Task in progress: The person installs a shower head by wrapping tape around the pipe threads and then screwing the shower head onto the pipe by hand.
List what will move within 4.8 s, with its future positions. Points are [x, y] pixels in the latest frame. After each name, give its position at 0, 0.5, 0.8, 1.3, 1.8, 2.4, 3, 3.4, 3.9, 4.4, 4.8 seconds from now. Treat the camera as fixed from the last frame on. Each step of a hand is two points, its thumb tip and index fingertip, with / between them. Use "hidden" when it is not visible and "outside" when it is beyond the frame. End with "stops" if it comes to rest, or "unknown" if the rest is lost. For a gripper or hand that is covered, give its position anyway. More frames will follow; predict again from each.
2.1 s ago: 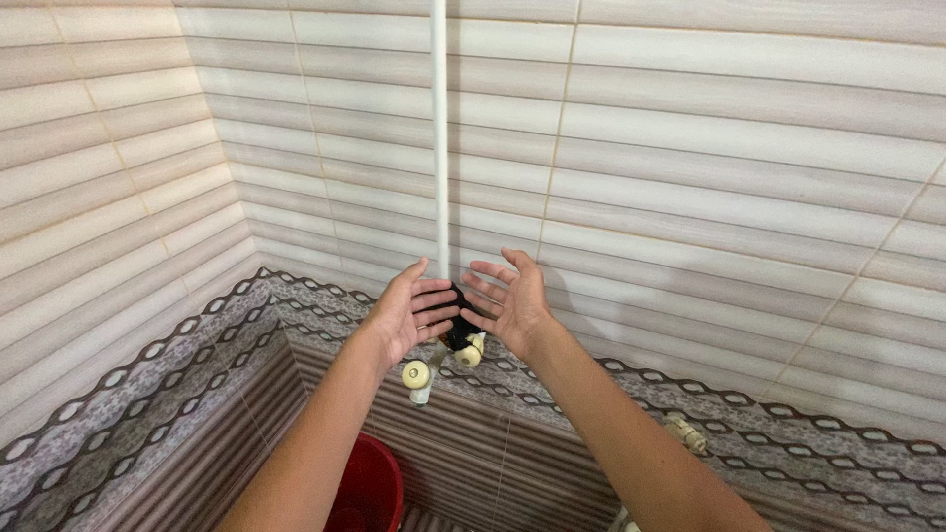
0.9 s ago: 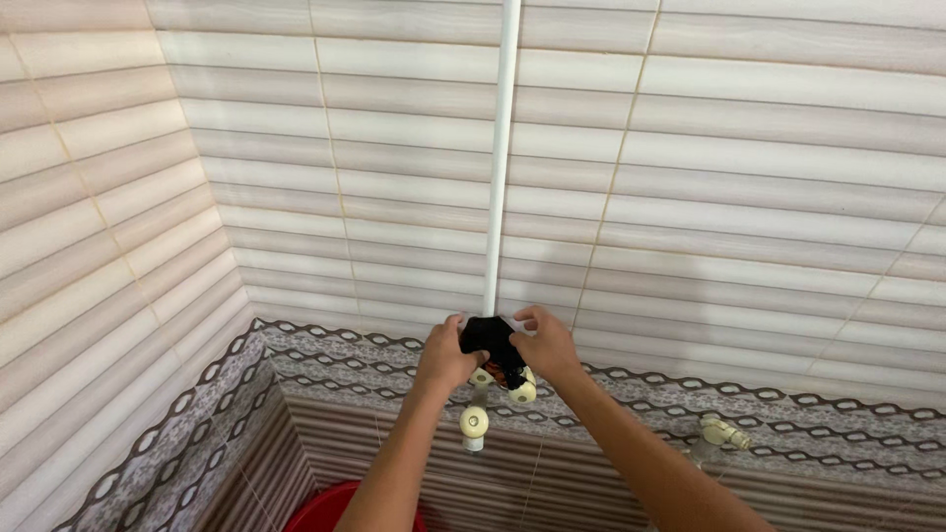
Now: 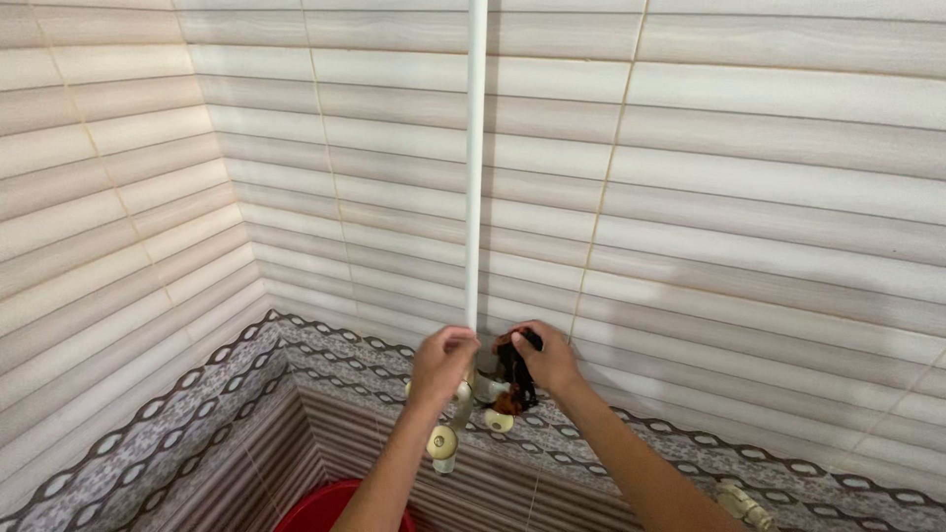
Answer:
black cloth with orange pattern: [516, 372] [483, 408] [492, 422] [494, 417] [496, 422] [505, 417] [500, 421] [500, 428] [496, 432] [497, 429] [496, 444]
left hand: [476, 342]/[474, 336] [475, 376]/[474, 365] [479, 389]/[479, 380] [472, 390]/[473, 369] [468, 394]/[468, 375] [474, 395]/[472, 376] [473, 394]/[473, 374] [476, 395]/[476, 374] [478, 396]/[477, 377] [478, 395]/[475, 372] [477, 395]/[480, 379]
right hand: [512, 334]/[513, 332] [481, 354]/[484, 348] [482, 372]/[483, 359] [477, 369]/[478, 354] [473, 375]/[474, 361] [475, 368]/[474, 357] [475, 372]/[471, 360] [483, 363]/[489, 355] [494, 379]/[495, 366] [497, 366]/[509, 360] [498, 372]/[503, 365]

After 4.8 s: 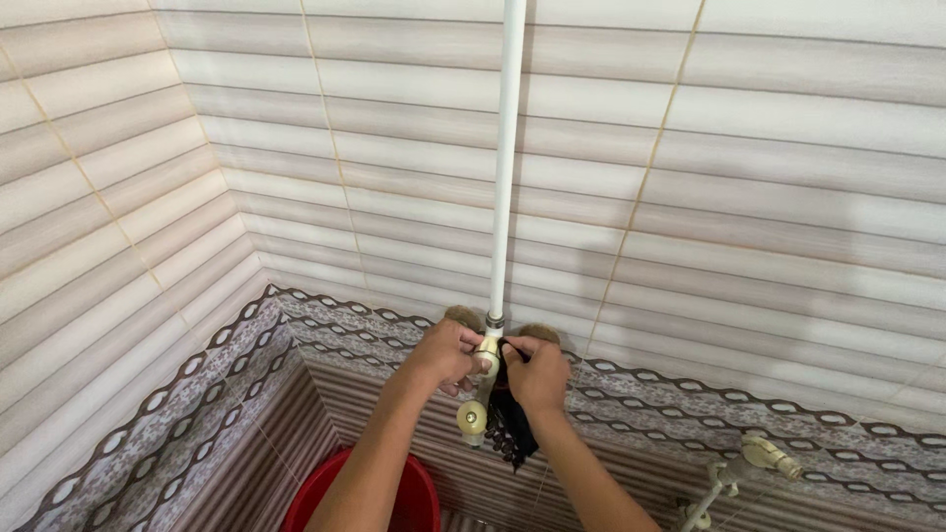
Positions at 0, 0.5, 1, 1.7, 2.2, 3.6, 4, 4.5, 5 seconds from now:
black cloth with orange pattern: [506, 414] [504, 417] [491, 420] [489, 405] [481, 414] [513, 415] [511, 420] [497, 334] [494, 422]
left hand: [488, 367]/[488, 351] [487, 369]/[483, 349] [485, 366]/[481, 344] [486, 370]/[478, 348] [486, 373]/[482, 353] [492, 378]/[471, 351] [462, 370]/[468, 360] [449, 370]/[461, 354] [456, 378]/[461, 348]
right hand: [506, 343]/[511, 335] [511, 351]/[510, 346] [510, 355]/[510, 355] [510, 362]/[486, 361] [507, 359]/[476, 364] [484, 347]/[485, 344] [478, 346]/[483, 347] [477, 374]/[475, 372] [491, 352]/[491, 337]

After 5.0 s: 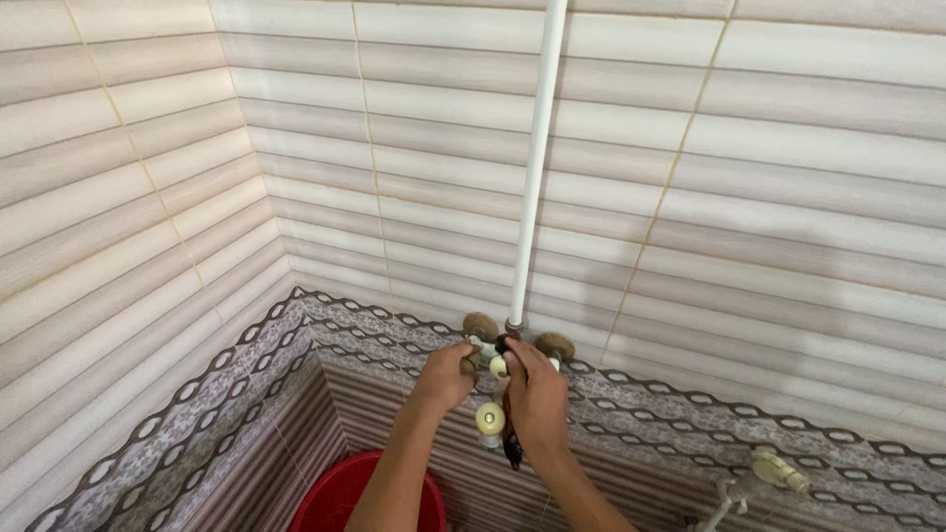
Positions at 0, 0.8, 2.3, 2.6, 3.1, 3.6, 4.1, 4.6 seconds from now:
black cloth with orange pattern: [510, 421] [509, 395] [523, 407] [536, 419] [528, 406] [526, 402] [527, 419] [517, 349]
left hand: [472, 378]/[477, 350] [491, 365]/[510, 344] [492, 384]/[513, 354] [509, 375]/[508, 360] [501, 377]/[502, 337] [502, 376]/[497, 331] [494, 384]/[500, 337] [518, 371]/[515, 329]
right hand: [510, 352]/[510, 338] [539, 351]/[500, 352] [534, 363]/[536, 372] [526, 357]/[529, 349] [520, 342]/[526, 337] [516, 343]/[529, 337] [519, 363]/[515, 346] [515, 347]/[520, 331]

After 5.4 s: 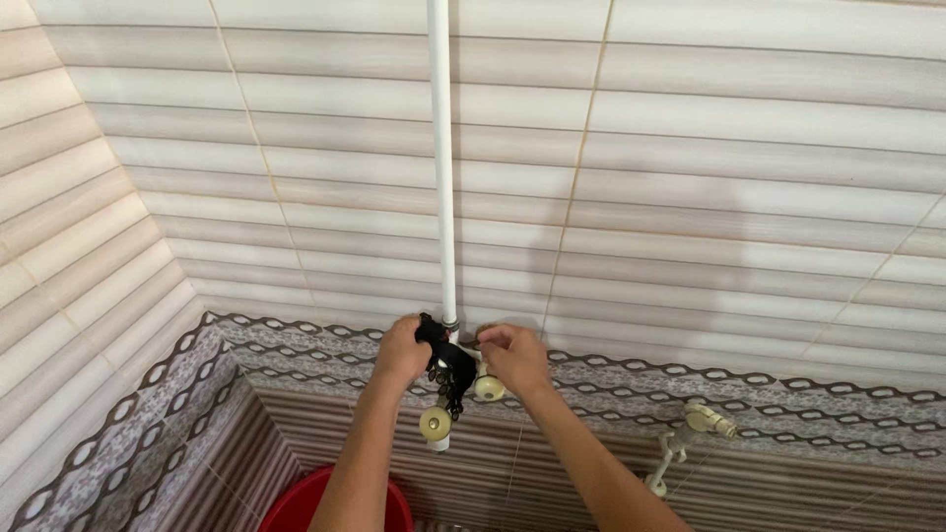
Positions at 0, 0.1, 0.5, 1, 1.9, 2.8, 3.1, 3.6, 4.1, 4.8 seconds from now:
black cloth with orange pattern: [449, 364] [451, 364] [470, 356] [475, 339] [472, 345] [485, 345] stops
left hand: [422, 343]/[429, 326] [423, 345]/[429, 327] [466, 341]/[466, 324] [454, 339]/[452, 336] [458, 343]/[449, 342] [466, 349]/[468, 343] [478, 356]/[482, 342] [486, 367]/[473, 359] [489, 388]/[470, 366] [464, 369]/[471, 364]
right hand: [485, 348]/[481, 339] [484, 350]/[481, 341] [473, 332]/[469, 346] [484, 328]/[477, 311] [476, 339]/[478, 339] [481, 351]/[479, 332] [497, 333]/[484, 323] [494, 348]/[488, 336] [494, 331]/[485, 323] [502, 342]/[494, 333]

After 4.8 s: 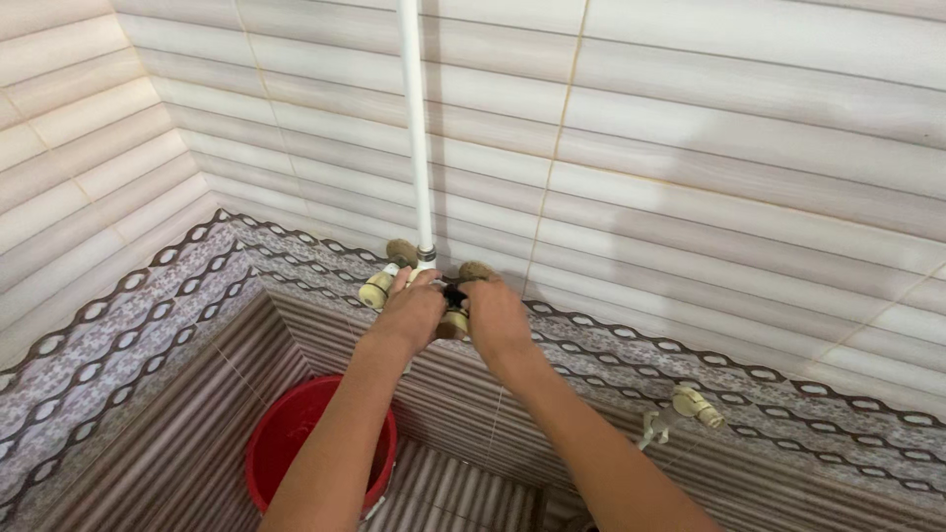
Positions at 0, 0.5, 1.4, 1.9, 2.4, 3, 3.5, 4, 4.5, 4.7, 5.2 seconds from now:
black cloth with orange pattern: [452, 296] [454, 292] [450, 307] [454, 301] [457, 306] [466, 309] [457, 298] [462, 299] [475, 331] [466, 352] [429, 343]
left hand: [423, 322]/[434, 318] [424, 330]/[429, 326] [444, 338]/[438, 326] [443, 337]/[434, 332] [442, 338]/[437, 330] [433, 340]/[432, 335] [438, 340]/[429, 335] [421, 338]/[426, 338] [442, 344]/[430, 335] [437, 346]/[426, 340] [420, 342]/[388, 271]
right hand: [467, 301]/[462, 290] [467, 306]/[464, 294] [461, 318]/[458, 303] [466, 317]/[464, 300] [463, 317]/[460, 299] [469, 316]/[476, 301] [466, 309]/[468, 295] [466, 309]/[470, 298] [476, 319]/[471, 313] [475, 333]/[456, 327] [443, 333]/[426, 334]

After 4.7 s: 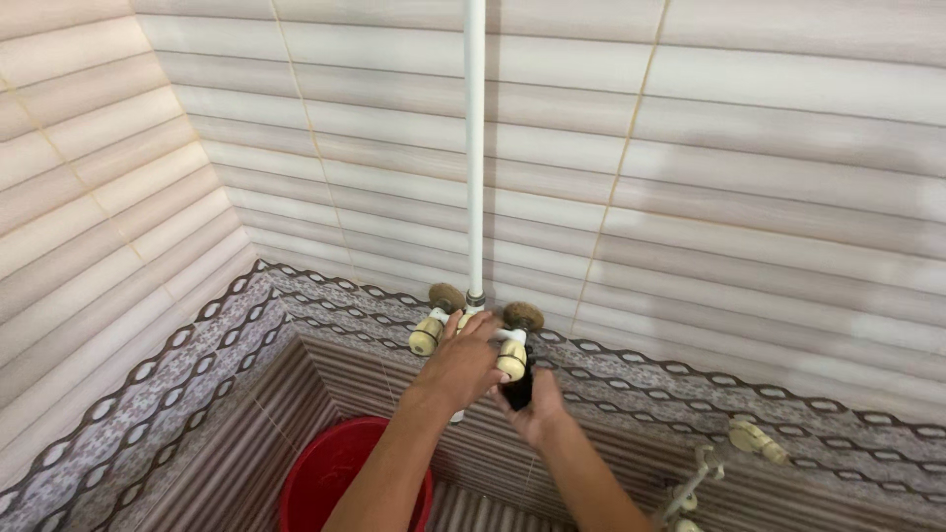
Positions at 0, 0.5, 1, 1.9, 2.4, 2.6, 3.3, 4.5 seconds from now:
black cloth with orange pattern: [519, 384] [482, 376] [507, 338] [476, 348] [446, 320] [428, 322] [424, 358] [423, 339]
left hand: [500, 382]/[486, 376] [490, 382]/[451, 308] [462, 381]/[436, 345] [457, 386]/[434, 344] [409, 344]/[408, 333] [414, 352]/[416, 329] [414, 376]/[415, 354] [419, 353]/[427, 346]
right hand: [527, 364]/[507, 358] [494, 365]/[478, 368] [509, 338]/[524, 335] [480, 384]/[487, 359] [456, 324]/[454, 313] [442, 327]/[428, 307] [438, 357]/[428, 351] [442, 346]/[442, 341]

